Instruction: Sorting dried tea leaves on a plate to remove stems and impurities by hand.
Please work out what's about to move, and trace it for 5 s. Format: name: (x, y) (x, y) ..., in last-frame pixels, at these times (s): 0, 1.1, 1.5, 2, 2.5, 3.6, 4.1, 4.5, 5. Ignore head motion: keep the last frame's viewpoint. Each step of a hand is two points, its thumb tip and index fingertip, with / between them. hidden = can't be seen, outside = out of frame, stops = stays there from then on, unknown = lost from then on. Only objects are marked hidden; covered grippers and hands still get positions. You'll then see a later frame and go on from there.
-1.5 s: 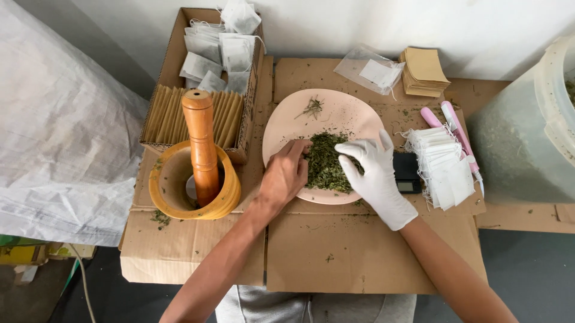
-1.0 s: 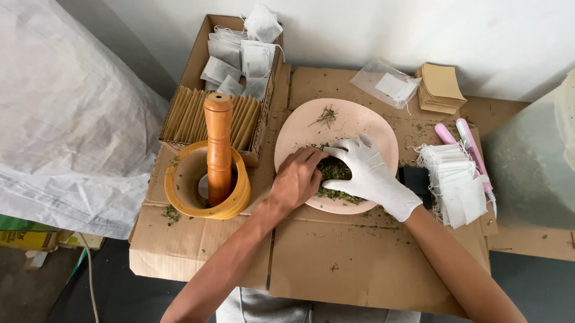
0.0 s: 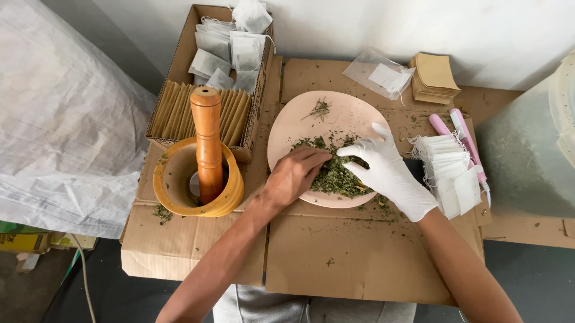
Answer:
left hand: (323, 168)/(334, 161) (316, 168)/(321, 162) (314, 180)/(312, 173) (315, 177)/(314, 171) (317, 175)/(318, 168) (320, 181)/(319, 177) (315, 186)/(315, 186) (321, 173)/(320, 173) (325, 173)/(331, 168)
right hand: (346, 160)/(342, 151) (340, 161)/(337, 154) (350, 170)/(357, 156) (354, 182)/(363, 156) (359, 170)/(357, 158) (363, 164)/(367, 163) (350, 162)/(351, 160) (334, 173)/(330, 163) (336, 166)/(335, 165)

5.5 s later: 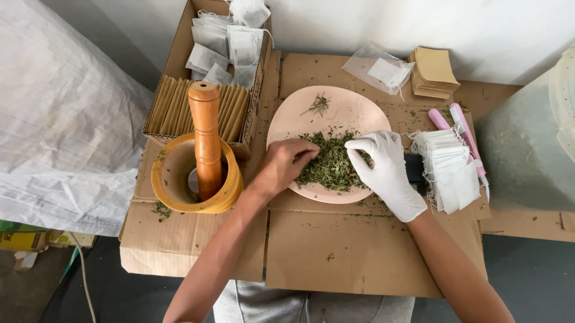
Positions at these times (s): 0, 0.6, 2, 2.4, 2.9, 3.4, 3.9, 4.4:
pile of dried green tea leaves: (330, 163) (330, 163) (342, 165) (340, 163) (334, 165) stops
left hand: (318, 159)/(325, 155) (319, 98)/(319, 98) (327, 166)/(333, 154) (322, 162)/(333, 153) (321, 154)/(330, 149) (322, 160)/(323, 155) (331, 164)/(334, 161) (333, 159)/(333, 156)
right hand: (346, 146)/(346, 147) (351, 145)/(353, 148) (361, 143)/(349, 143) (356, 149)/(352, 143) (334, 163)/(334, 142) (341, 154)/(339, 147) (338, 155)/(337, 155) (344, 150)/(341, 150)

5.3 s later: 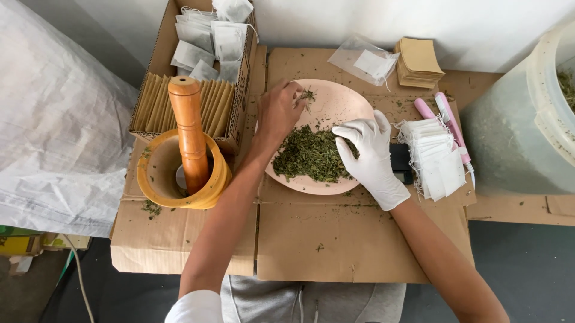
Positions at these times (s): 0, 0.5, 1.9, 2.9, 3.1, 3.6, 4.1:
pile of dried green tea leaves: (311, 154) (317, 157) (324, 154) (321, 155) (317, 153) (324, 154) (321, 154)
left hand: (304, 103)/(301, 95) (303, 158)/(305, 150) (315, 153)/(316, 142) (304, 146)/(314, 142) (301, 144)/(312, 142) (300, 149)/(313, 143) (305, 150)/(314, 146)
right hand: (337, 134)/(335, 130) (332, 138)/(332, 131) (336, 148)/(340, 137) (336, 141)/(335, 139) (324, 154)/(327, 141) (338, 144)/(340, 137) (338, 156)/(340, 144)

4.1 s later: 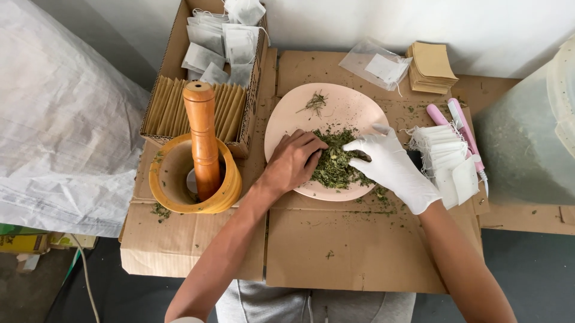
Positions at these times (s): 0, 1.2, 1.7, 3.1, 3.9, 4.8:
left hand: (317, 155)/(325, 152) (315, 160)/(323, 157) (324, 162)/(327, 149) (328, 159)/(327, 156) (321, 168)/(323, 157) (333, 161)/(334, 157)
right hand: (349, 162)/(352, 150) (336, 167)/(336, 134) (347, 152)/(340, 137) (336, 164)/(335, 146) (349, 148)/(347, 146) (345, 153)/(341, 146)

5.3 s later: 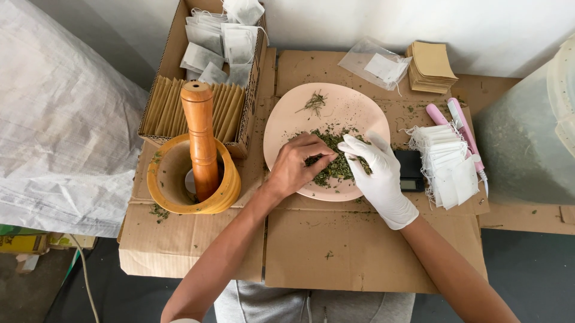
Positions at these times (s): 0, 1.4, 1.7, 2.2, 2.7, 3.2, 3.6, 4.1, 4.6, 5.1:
left hand: (331, 158)/(334, 157) (319, 164)/(322, 154) (322, 162)/(325, 152) (321, 167)/(325, 153) (326, 171)/(330, 156) (324, 163)/(329, 156) (327, 164)/(329, 154) (336, 172)/(335, 163) (334, 167)/(334, 165) (321, 145)/(322, 147)
right hand: (348, 150)/(346, 140) (339, 156)/(343, 153) (348, 149)/(349, 138) (357, 167)/(357, 148) (353, 154)/(340, 137) (354, 154)/(352, 151) (351, 168)/(350, 162) (345, 162)/(349, 159) (341, 161)/(345, 161) (347, 151)/(355, 151)

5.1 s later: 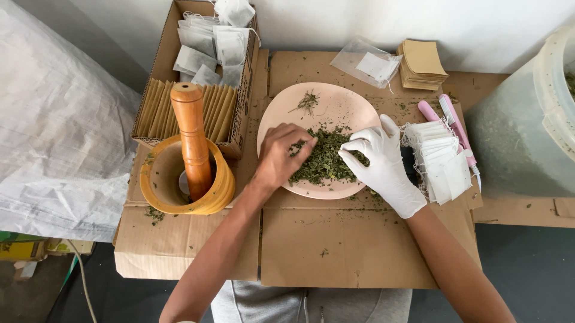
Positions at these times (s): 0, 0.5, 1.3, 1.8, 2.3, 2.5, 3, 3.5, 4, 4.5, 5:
left hand: (313, 143)/(315, 146) (301, 95)/(302, 94) (322, 160)/(326, 154) (326, 160)/(328, 151) (324, 154)/(326, 152) (324, 154)/(326, 152) (327, 156)/(329, 157) (311, 115)/(310, 113) (304, 96)/(301, 89) (306, 164)/(309, 155) (301, 158)/(302, 156)
right hand: (339, 148)/(346, 148) (339, 146)/(348, 149) (334, 154)/(337, 150) (337, 152)/(334, 147) (342, 147)/(336, 141) (341, 150)/(333, 140) (334, 152)/(335, 152) (335, 154)/(332, 145) stops

